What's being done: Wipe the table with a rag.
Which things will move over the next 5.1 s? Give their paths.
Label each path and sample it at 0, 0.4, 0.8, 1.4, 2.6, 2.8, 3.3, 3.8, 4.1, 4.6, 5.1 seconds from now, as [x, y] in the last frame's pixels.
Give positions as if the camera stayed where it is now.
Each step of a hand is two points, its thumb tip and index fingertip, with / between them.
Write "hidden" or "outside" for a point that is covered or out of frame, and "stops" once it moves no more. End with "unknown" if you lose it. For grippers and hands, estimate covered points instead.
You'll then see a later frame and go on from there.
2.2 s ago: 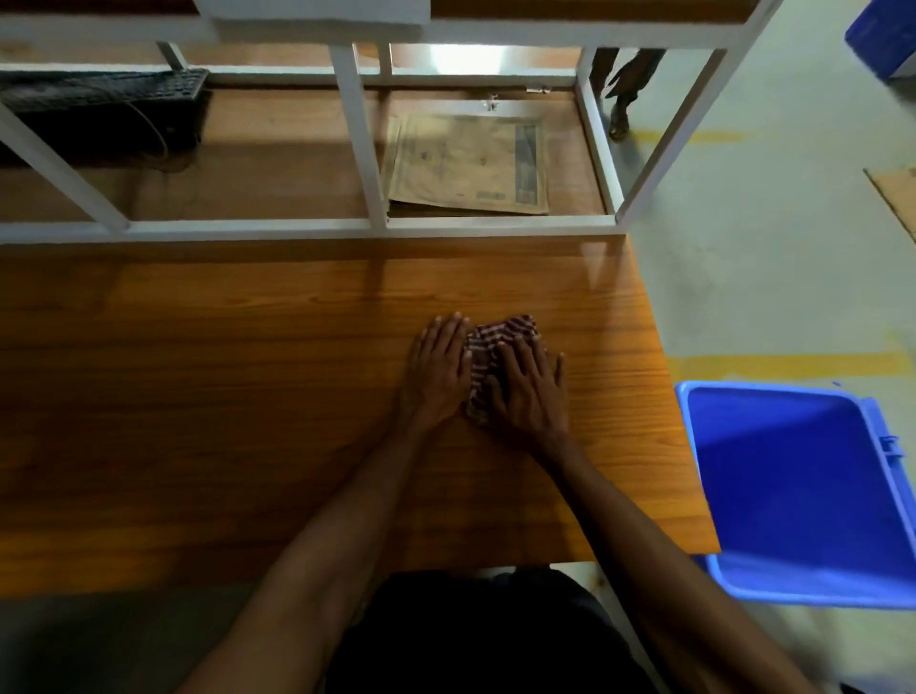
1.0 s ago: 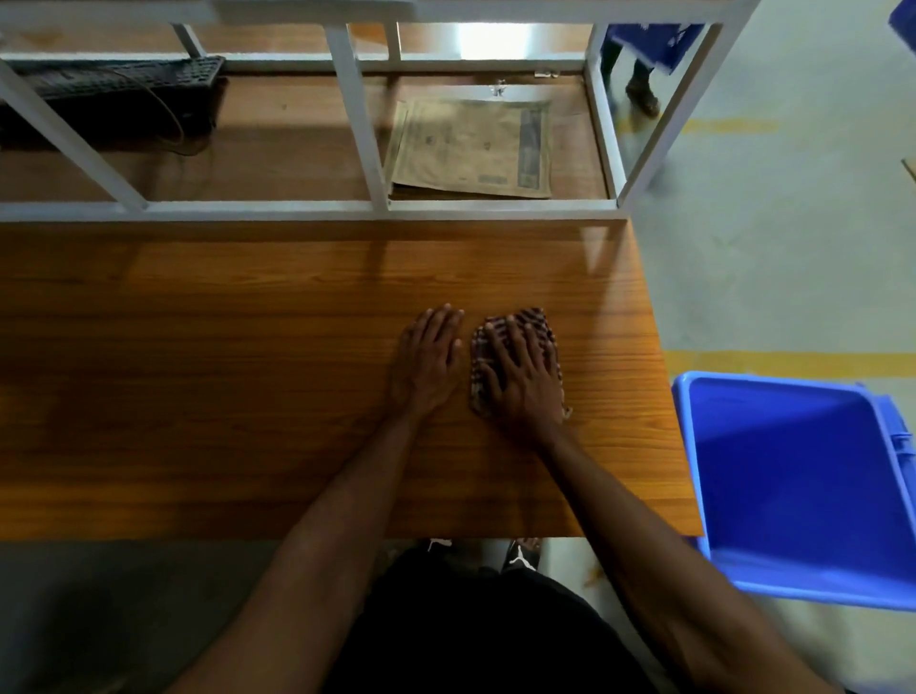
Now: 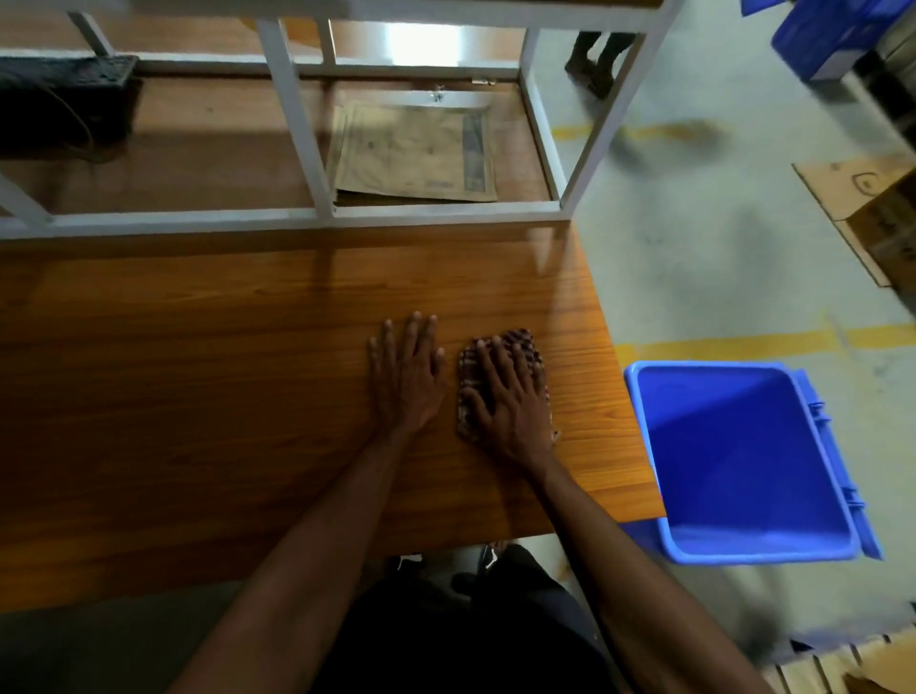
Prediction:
checkered rag: [505, 385] [554, 364] [587, 377] [583, 346] [545, 269] [538, 258] [577, 280] [597, 339] [601, 359] [610, 388] [610, 428]
left hand: [439, 351]/[425, 319] [499, 367]/[491, 333] [518, 365]/[505, 329] [530, 350]/[517, 316] [521, 311]/[506, 281] [518, 308]/[501, 278] [517, 304]/[499, 274] [554, 345]/[547, 315] [554, 357]/[549, 328] [557, 369]/[549, 340] [562, 403]/[554, 370]
right hand: [474, 387]/[491, 344] [525, 362]/[538, 326] [558, 378]/[567, 337] [557, 347]/[560, 307] [521, 272]/[519, 242] [518, 260]/[512, 232] [553, 277]/[557, 245] [572, 337]/[578, 299] [576, 360]/[582, 323] [583, 391]/[589, 353] [580, 425]/[588, 385]

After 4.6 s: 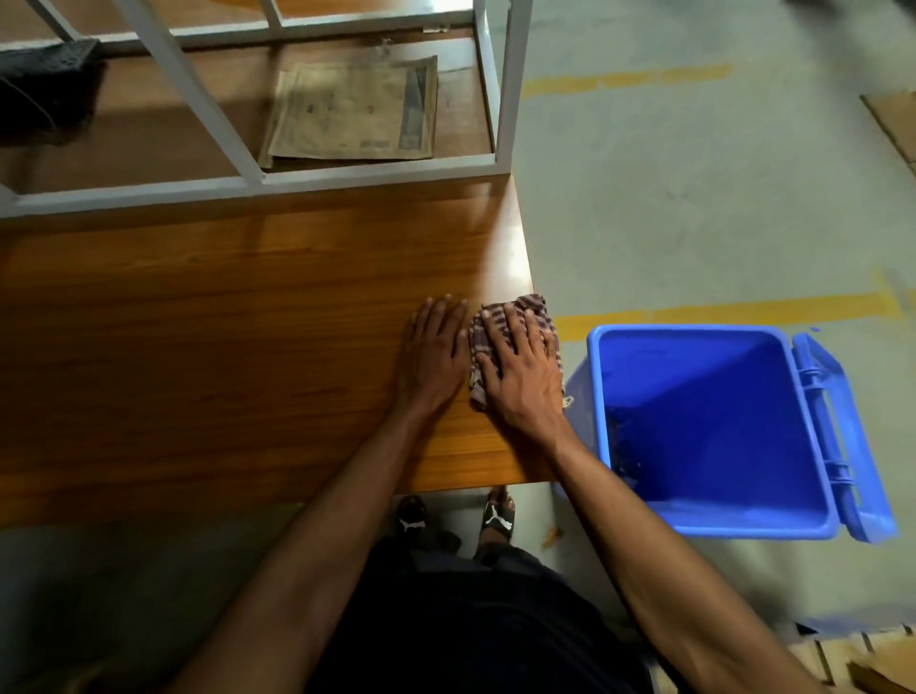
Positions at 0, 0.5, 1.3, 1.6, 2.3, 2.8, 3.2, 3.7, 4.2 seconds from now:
checkered rag: [515, 352] [510, 392] [522, 439] [479, 422] [465, 430] [473, 413] [503, 416] [551, 383] [553, 375]
left hand: [463, 333]/[460, 304] [462, 367]/[460, 334] [437, 388]/[455, 360] [421, 381]/[440, 358] [449, 379]/[450, 358] [496, 437]/[475, 370] [537, 441]/[508, 374] [558, 376]/[555, 356] [552, 342]/[597, 354]
right hand: [486, 355]/[495, 315] [478, 389]/[490, 348] [498, 444]/[495, 400] [451, 425]/[453, 385] [459, 437]/[455, 385] [540, 373]/[536, 358] [561, 380]/[550, 369] [568, 372]/[554, 359] [567, 346]/[579, 340]

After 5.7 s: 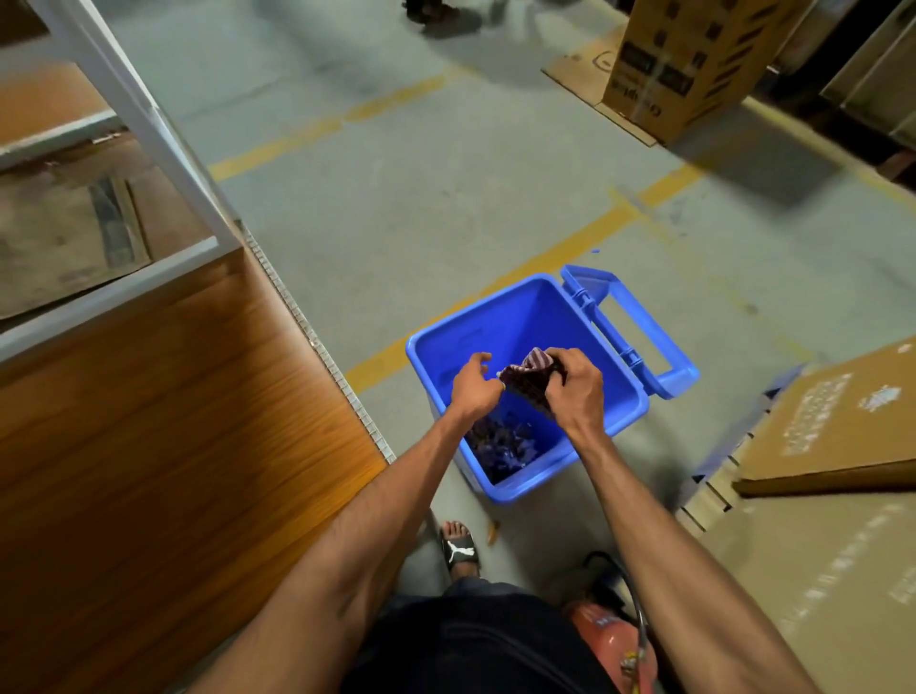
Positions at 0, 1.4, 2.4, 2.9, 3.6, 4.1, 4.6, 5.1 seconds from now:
checkered rag: [532, 381] [280, 441] [259, 370] [243, 338] [227, 287] [256, 341] [341, 509] [238, 600]
left hand: [497, 385]/[488, 358] [290, 465]/[281, 425] [263, 384]/[253, 355] [193, 373]/[181, 361] [200, 391]/[181, 363] [201, 394]/[186, 367] [228, 479]/[216, 438] [153, 571]/[148, 533]
right hand: [558, 372]/[545, 360] [317, 450]/[305, 417] [282, 379]/[273, 348] [222, 363]/[227, 343] [221, 300]/[217, 286] [249, 351]/[240, 334] [336, 528]/[327, 494] [250, 632]/[203, 616]

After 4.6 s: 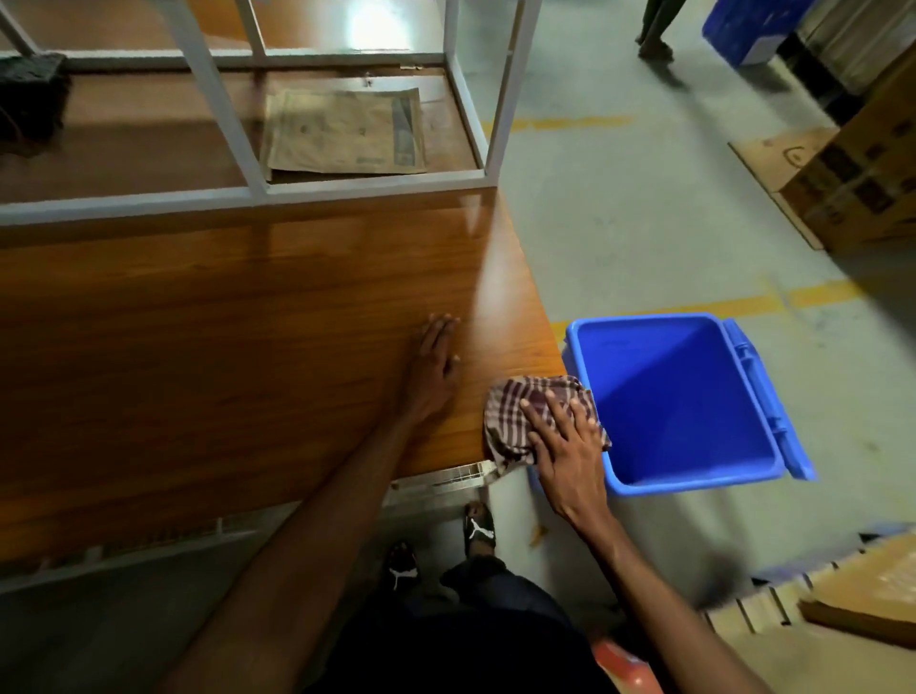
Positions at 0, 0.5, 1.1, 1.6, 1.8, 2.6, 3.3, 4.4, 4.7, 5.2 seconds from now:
checkered rag: [541, 419] [437, 452] [314, 472] [199, 494] [118, 512] outside outside outside outside outside
left hand: [454, 358]/[452, 323] [385, 399]/[388, 370] [225, 460]/[232, 439] [114, 472]/[138, 453] [23, 487]/[43, 465] outside outside outside outside outside
right hand: [535, 431]/[529, 403] [434, 482]/[413, 450] [311, 513]/[288, 481] [187, 539]/[167, 506] [109, 557]/[79, 524] outside outside outside outside outside

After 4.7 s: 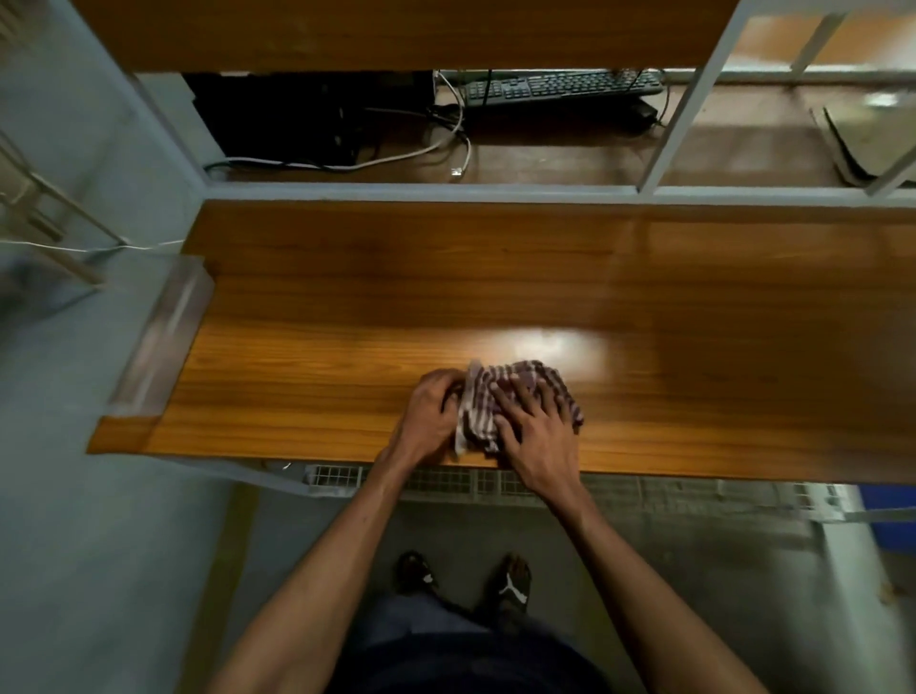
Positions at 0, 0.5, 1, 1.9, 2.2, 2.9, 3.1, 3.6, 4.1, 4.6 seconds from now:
checkered rag: [517, 406] [406, 365] [436, 365] [311, 405] [350, 319] [304, 327] [290, 351] [239, 447] [186, 411] [132, 328]
left hand: [450, 397]/[464, 377] [347, 360]/[354, 344] [317, 366]/[328, 351] [291, 381]/[302, 356] [281, 346]/[285, 322] [261, 329]/[260, 315] [255, 342]/[257, 323] [234, 393]/[252, 385] [167, 386]/[190, 358] [117, 330]/[104, 293]
right hand: [500, 417]/[502, 388] [383, 375]/[398, 352] [415, 368]/[436, 344] [291, 420]/[298, 387] [330, 328]/[345, 311] [274, 343]/[293, 315] [263, 369]/[274, 340] [234, 471]/[236, 430] [207, 392]/[207, 393] [124, 322]/[141, 308]

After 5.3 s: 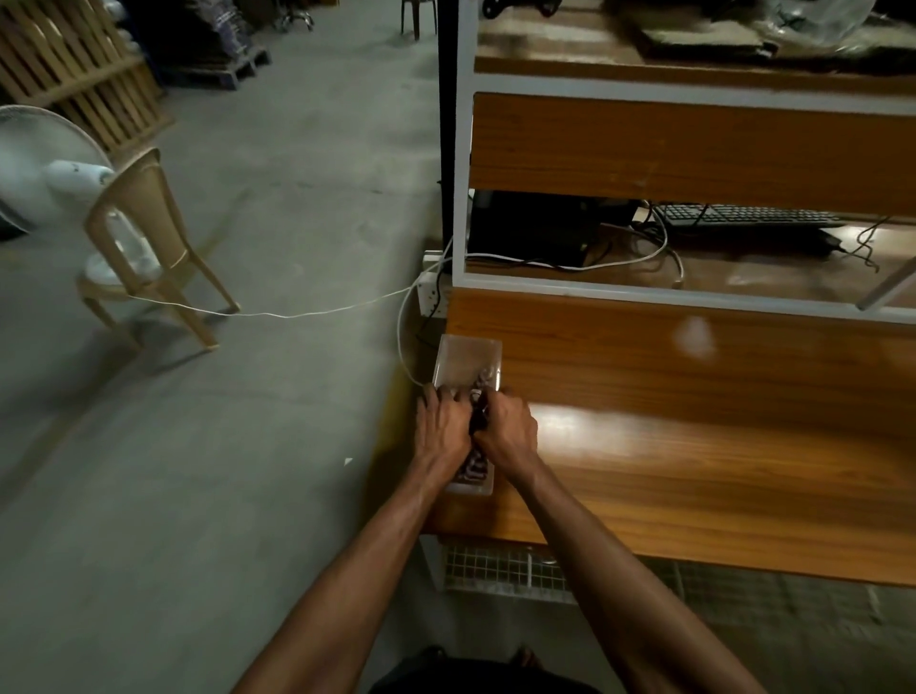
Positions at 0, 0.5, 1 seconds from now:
right hand: [473, 425]/[477, 403] [484, 425]/[498, 394] [484, 431]/[499, 395]

